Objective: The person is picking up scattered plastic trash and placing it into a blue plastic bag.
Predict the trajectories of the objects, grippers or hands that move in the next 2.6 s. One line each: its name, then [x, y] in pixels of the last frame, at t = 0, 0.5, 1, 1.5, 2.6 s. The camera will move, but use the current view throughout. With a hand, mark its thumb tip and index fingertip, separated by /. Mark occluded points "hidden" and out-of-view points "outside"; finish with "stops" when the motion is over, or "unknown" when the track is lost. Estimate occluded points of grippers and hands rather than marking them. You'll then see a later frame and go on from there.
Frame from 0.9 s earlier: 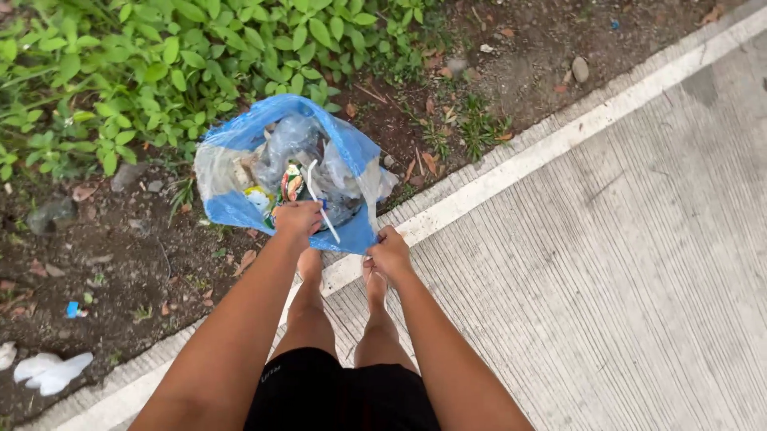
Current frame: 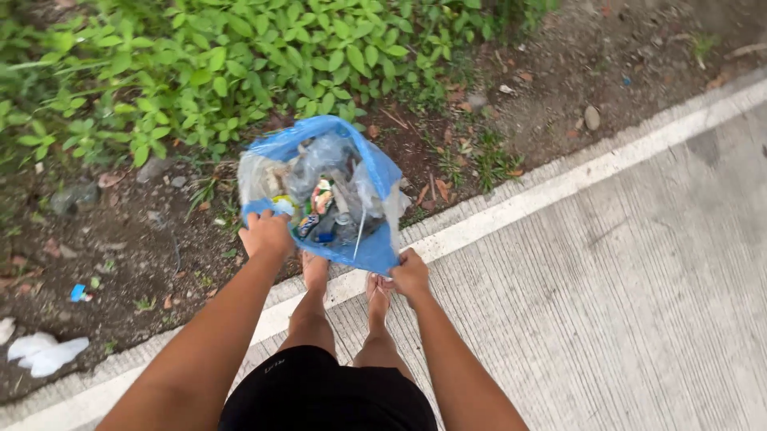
blue plastic trash bag: [321, 192] [322, 218] [356, 250] [378, 269] [301, 415]
white plastic straw: [360, 231] [354, 243] [377, 271] [414, 280] [353, 391]
left hand: [281, 232]/[287, 222] [238, 238]/[241, 234] [297, 269]/[293, 266] [316, 322]/[313, 314] outside
right hand: [392, 270]/[396, 263] [405, 287]/[410, 279] [420, 263]/[435, 260] [449, 249]/[455, 237] [309, 320]/[312, 321]

